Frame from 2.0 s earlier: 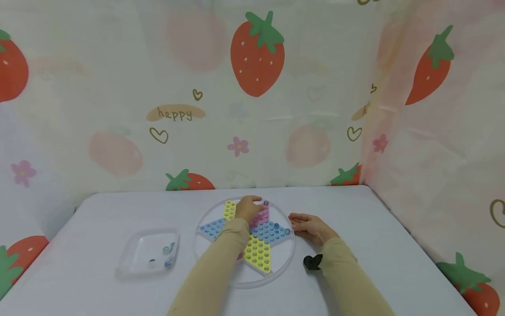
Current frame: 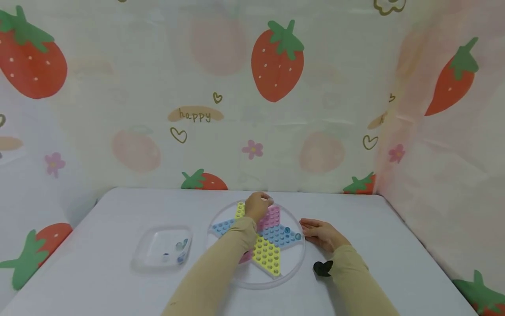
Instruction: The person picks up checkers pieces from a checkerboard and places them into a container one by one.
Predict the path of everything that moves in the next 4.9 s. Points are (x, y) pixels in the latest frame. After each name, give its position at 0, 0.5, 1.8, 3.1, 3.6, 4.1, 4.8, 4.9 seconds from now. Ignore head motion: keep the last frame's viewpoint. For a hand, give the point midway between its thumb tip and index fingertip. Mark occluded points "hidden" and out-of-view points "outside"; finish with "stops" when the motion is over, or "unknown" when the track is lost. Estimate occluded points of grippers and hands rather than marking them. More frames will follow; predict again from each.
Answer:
clear glass marble: (271, 201) (268, 200) (254, 198) (243, 201) (238, 201) (232, 201) (222, 205) (220, 206)
left hand: (268, 197) (266, 196) (253, 194) (242, 196) (237, 197) (231, 197) (223, 199) (221, 200)

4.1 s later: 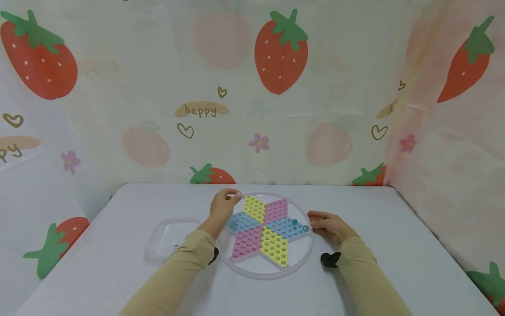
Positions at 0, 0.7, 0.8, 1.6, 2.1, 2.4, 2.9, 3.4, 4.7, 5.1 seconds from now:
clear glass marble: (238, 195) (229, 198) (227, 200) (213, 204) (200, 207) (195, 209) (189, 215) (187, 218) (185, 239) (185, 239)
left hand: (238, 191) (229, 193) (228, 194) (213, 200) (203, 203) (197, 205) (192, 211) (189, 213) (186, 211) (193, 206)

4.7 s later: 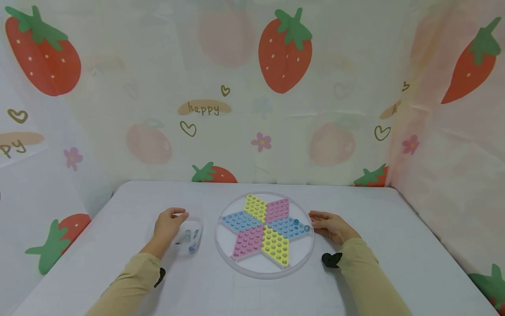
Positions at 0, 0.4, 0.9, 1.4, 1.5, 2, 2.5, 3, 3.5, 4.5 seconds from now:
left hand: (188, 209) (194, 205) (209, 204) (224, 202) (227, 202) (242, 204) (253, 206) (263, 206) (274, 209) (291, 213)

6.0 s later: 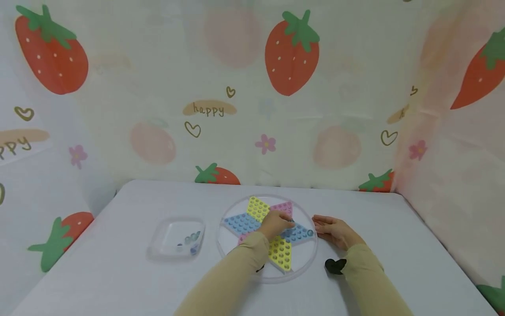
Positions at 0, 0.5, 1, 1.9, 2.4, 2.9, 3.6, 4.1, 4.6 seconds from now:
blue glass marble: (291, 221) (284, 220) (273, 221) (236, 223) (216, 224) (198, 224) (186, 223) stops
left hand: (288, 219) (281, 216) (268, 217) (235, 217) (214, 218) (198, 218) (188, 218) stops

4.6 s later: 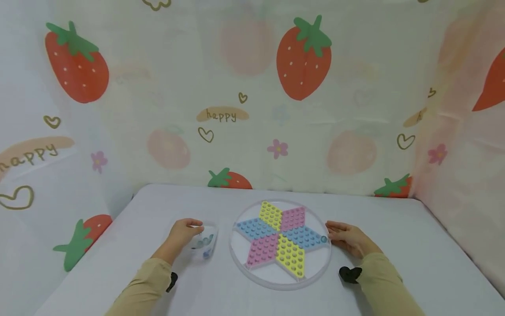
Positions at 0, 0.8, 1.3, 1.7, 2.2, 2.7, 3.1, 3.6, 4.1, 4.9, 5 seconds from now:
blue glass marble: (202, 226) (185, 226) stops
left hand: (203, 221) (212, 211) (227, 209) (243, 207) (262, 210) (285, 220) (302, 224) (314, 227) (318, 230) stops

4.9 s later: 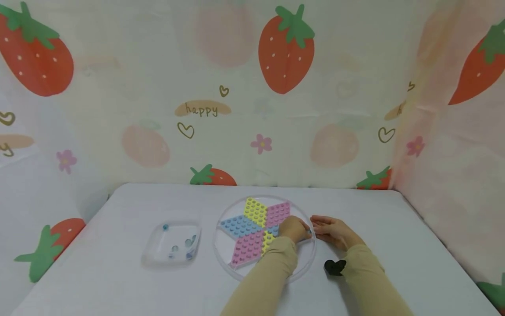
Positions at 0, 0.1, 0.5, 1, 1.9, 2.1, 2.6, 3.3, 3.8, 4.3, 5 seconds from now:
clear greenish glass marble: (308, 231) (308, 230) (300, 224) (281, 219) (273, 219) (269, 220) (263, 222) (251, 226) (244, 226) (237, 228) (220, 227)
left hand: (303, 228) (303, 227) (295, 220) (278, 216) (270, 214) (266, 216) (261, 217) (249, 220) (243, 221) (236, 222) (220, 221)

